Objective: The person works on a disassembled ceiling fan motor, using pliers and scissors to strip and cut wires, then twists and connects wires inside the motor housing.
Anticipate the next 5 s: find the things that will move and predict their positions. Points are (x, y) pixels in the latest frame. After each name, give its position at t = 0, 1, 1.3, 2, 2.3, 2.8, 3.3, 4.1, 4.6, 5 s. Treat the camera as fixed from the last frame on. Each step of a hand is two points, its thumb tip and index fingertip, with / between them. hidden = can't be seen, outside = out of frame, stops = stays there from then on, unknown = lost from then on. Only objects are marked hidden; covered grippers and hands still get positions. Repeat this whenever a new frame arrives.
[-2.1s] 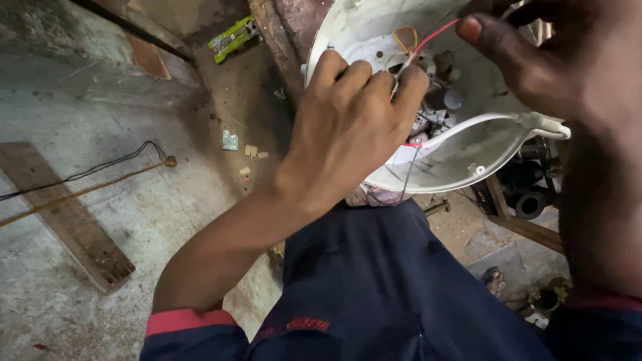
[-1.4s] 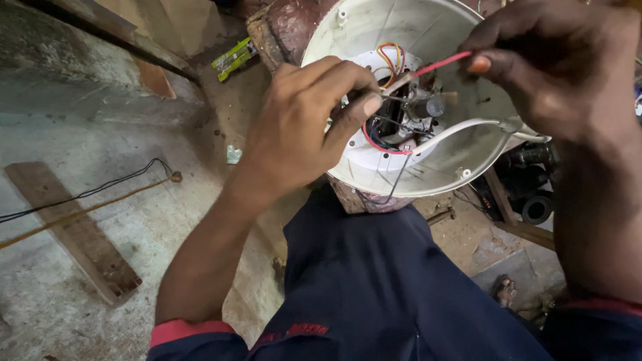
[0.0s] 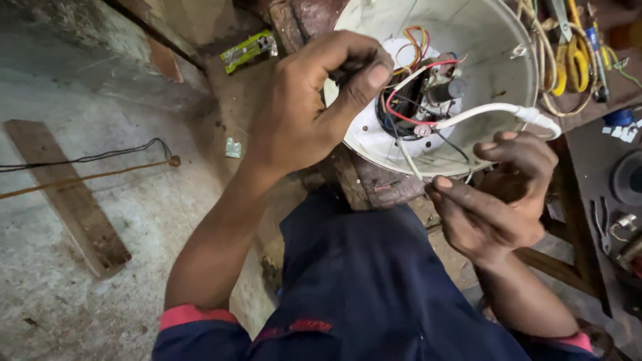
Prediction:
thin black wire: (387, 112) (400, 117) (419, 114) (433, 127) (433, 131) (421, 122) (429, 118) (447, 103) (440, 93) (444, 94)
left hand: (384, 76)/(380, 66) (409, 134)/(399, 114) (424, 111)/(420, 95) (410, 125)/(431, 113) (427, 136)/(422, 120) (424, 136)/(419, 114) (421, 132)/(419, 113) (427, 112)/(435, 91) (426, 102)/(434, 83) (426, 109)/(437, 90)
right hand: (430, 182)/(443, 182) (433, 114)/(435, 93) (469, 126)/(471, 123) (468, 134)/(469, 123) (465, 136)/(460, 124) (452, 132)/(452, 119) (442, 124)/(450, 120) (480, 100)/(492, 80) (456, 99)/(459, 83) (460, 96)/(462, 85)

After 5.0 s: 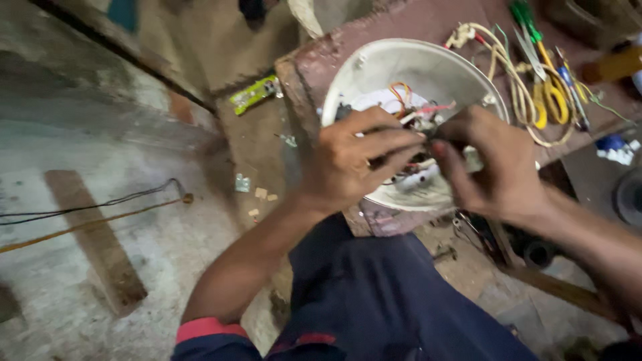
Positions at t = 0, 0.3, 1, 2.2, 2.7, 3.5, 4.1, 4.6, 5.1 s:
thin black wire: (425, 140) (426, 151) (420, 147) hidden (341, 124) (395, 127) (392, 141) (391, 134) (391, 139)
white insulation sleeve: hidden hidden hidden hidden (357, 129) (424, 128) (406, 141) (408, 137) (414, 141)
left hand: (411, 155)/(418, 140) (414, 154)/(419, 137) (403, 154)/(409, 139) (385, 123)/(396, 101) (335, 124)/(327, 114) (375, 133)/(379, 113) (373, 145)/(388, 123) (378, 142)/(385, 119) (384, 144)/(383, 130)
right hand: (440, 141)/(441, 131) (441, 165)/(456, 127) (437, 149)/(436, 141) (382, 181)/(398, 150) (357, 142)/(360, 125) (448, 128)/(452, 118) (429, 147)/(432, 134) (429, 145)/(437, 140) (434, 149)/(432, 144)

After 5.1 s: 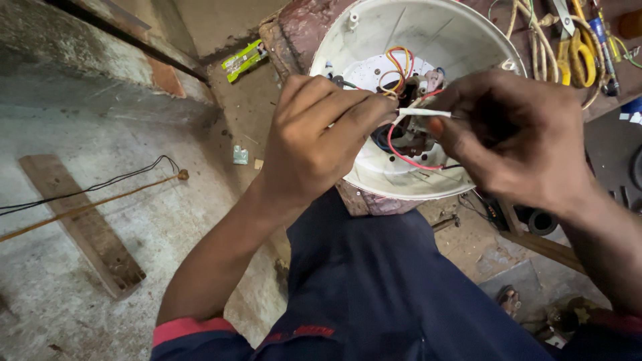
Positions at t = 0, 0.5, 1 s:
white insulation sleeve: (424, 112) (412, 117) (417, 116)

